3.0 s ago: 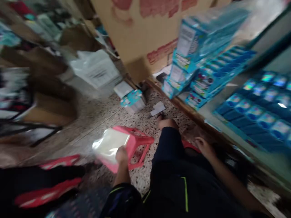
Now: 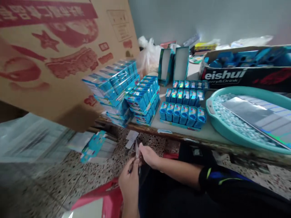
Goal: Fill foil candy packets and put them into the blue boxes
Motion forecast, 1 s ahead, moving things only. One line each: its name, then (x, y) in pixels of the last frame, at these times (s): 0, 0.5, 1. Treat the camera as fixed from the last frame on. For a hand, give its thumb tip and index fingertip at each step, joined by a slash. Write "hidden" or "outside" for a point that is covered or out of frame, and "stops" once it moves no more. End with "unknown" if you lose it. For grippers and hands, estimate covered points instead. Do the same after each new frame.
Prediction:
clear plastic sleeve: (137, 154) (139, 170) (130, 181)
left hand: (136, 161)/(135, 160) (133, 170)/(136, 163) (115, 199)/(118, 191)

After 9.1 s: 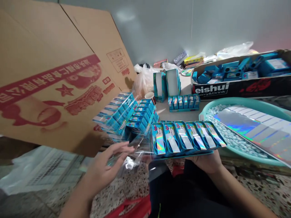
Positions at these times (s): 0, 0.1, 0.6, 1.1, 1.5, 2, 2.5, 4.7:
clear plastic sleeve: (136, 154) (137, 152) (141, 179) (133, 205) (138, 188) (143, 163) (139, 167) (140, 174)
blue display tray of candy boxes: (186, 139) (186, 139) (178, 156) (160, 191) (157, 197) (162, 186) (161, 185) (164, 190)
left hand: (125, 155)/(130, 143) (128, 155)/(132, 139) (139, 177)/(142, 158) (134, 194)/(135, 190) (137, 187)/(137, 187) (146, 171)/(148, 168) (139, 173)/(139, 174) (150, 199)/(152, 197)
right hand: (201, 135)/(189, 130) (200, 135)/(188, 130) (191, 154)/(182, 150) (166, 173)/(165, 180) (162, 187)/(159, 184) (161, 174)/(160, 172) (149, 170)/(147, 164) (157, 176)/(160, 177)

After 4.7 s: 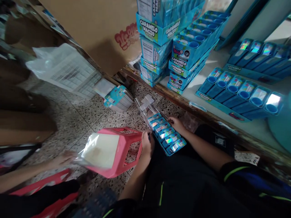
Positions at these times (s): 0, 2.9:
clear plastic sleeve: (148, 113) (151, 131)
blue display tray of candy boxes: (166, 134) (152, 130)
left hand: (151, 133)/(153, 133) (136, 138)/(139, 130)
right hand: (164, 122)/(166, 124) (168, 109)/(165, 115)

